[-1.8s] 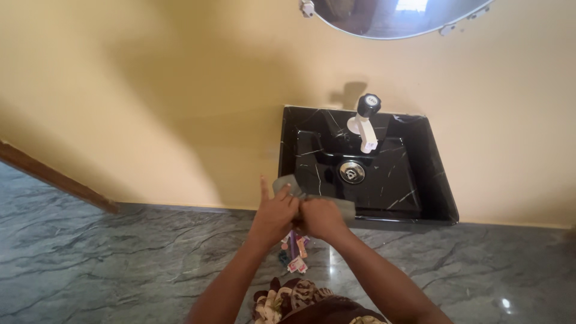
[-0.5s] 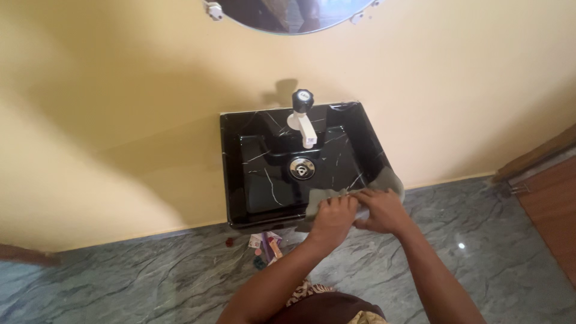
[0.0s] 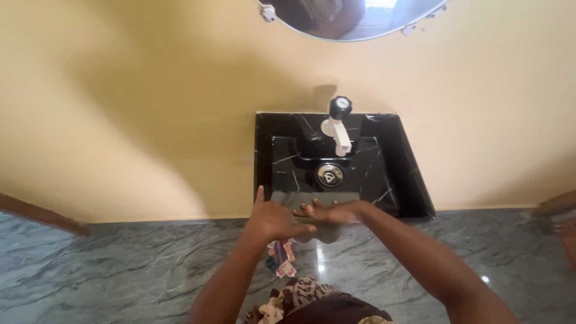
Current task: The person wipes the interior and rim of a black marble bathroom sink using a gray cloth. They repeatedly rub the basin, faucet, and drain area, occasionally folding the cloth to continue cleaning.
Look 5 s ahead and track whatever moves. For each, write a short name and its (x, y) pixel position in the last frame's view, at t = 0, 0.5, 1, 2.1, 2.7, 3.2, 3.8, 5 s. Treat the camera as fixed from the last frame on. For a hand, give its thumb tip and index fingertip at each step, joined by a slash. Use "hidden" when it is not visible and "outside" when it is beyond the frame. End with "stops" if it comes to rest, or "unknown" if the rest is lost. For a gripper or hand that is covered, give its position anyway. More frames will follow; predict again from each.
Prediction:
gray cloth: (313, 209) (287, 165) (285, 161) (312, 140) (356, 135) (372, 141) (350, 177) (287, 164)
left hand: (314, 232)/(290, 219) (281, 188)/(272, 174) (282, 188)/(273, 183) (284, 183)/(276, 190) (285, 185)/(277, 192) (285, 187)/(277, 191) (289, 187)/(282, 191) (284, 191)/(280, 176)
right hand: (307, 214)/(297, 212) (267, 168)/(271, 152) (277, 168)/(275, 159) (322, 159)/(317, 145) (337, 154)/(339, 130) (359, 160)/(368, 145) (345, 201)/(338, 185) (280, 181)/(278, 162)

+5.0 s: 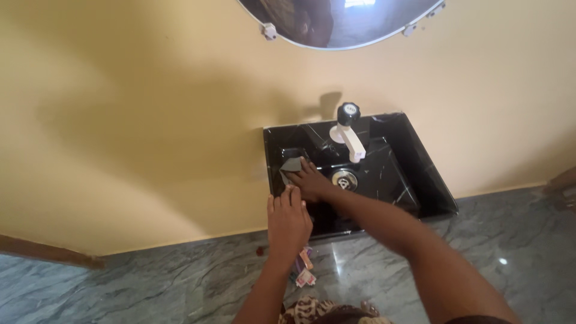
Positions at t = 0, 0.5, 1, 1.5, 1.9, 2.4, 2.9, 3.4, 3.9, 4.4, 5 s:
gray cloth: (295, 171) (390, 172) (358, 206) (287, 168) (287, 156) (326, 217) (397, 201) (339, 219) (422, 209) (409, 210) (329, 220)
left hand: (302, 203)/(296, 188) (301, 202)/(295, 192) (301, 200)/(295, 192) (303, 198)/(291, 184) (301, 196)/(289, 183) (304, 195)/(287, 179) (306, 196)/(289, 182) (293, 197)/(293, 187) (303, 202)/(291, 190) (305, 202)/(291, 191) (312, 212)/(307, 190)
right hand: (290, 189)/(286, 170) (386, 190)/(383, 174) (349, 213)/(350, 202) (284, 182)/(279, 167) (276, 165)/(277, 150) (313, 218)/(314, 209) (375, 199)/(380, 198) (292, 235)/(296, 235) (377, 221)/(389, 215) (351, 218)/(362, 214) (320, 204)/(308, 200)

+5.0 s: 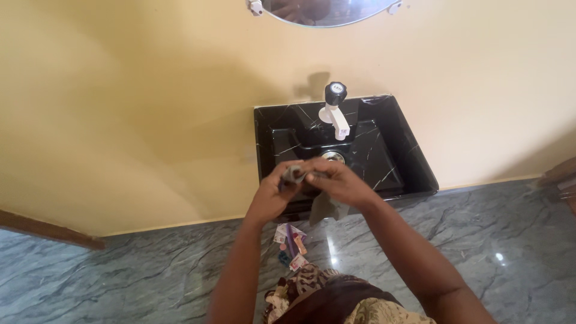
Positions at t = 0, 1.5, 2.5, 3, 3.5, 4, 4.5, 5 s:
gray cloth: (317, 193) (342, 192) (308, 179) (285, 154) (315, 183) (364, 159) (371, 130) (387, 123)
left hand: (301, 187)/(297, 167) (306, 204)/(297, 200) (275, 182)/(272, 168) (282, 173)/(275, 162) (289, 175)/(275, 161) (295, 176)/(278, 162) (320, 180)/(302, 169) (318, 178)/(301, 170)
right hand: (308, 177)/(297, 174) (321, 223)/(315, 198) (285, 215)/(272, 184) (268, 148)/(266, 129) (295, 203)/(289, 195) (362, 176)/(363, 153) (356, 147)/(361, 121) (389, 139)/(390, 110)

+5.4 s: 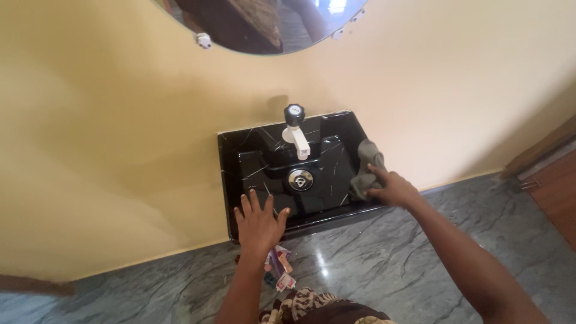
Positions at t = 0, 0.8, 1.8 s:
gray cloth: (367, 170) (350, 155) (361, 157)
left hand: (286, 209)/(268, 196) (341, 200)/(331, 191) (338, 200)/(326, 201)
right hand: (369, 191)/(370, 164) (358, 164)/(358, 132) (365, 165)/(362, 160)

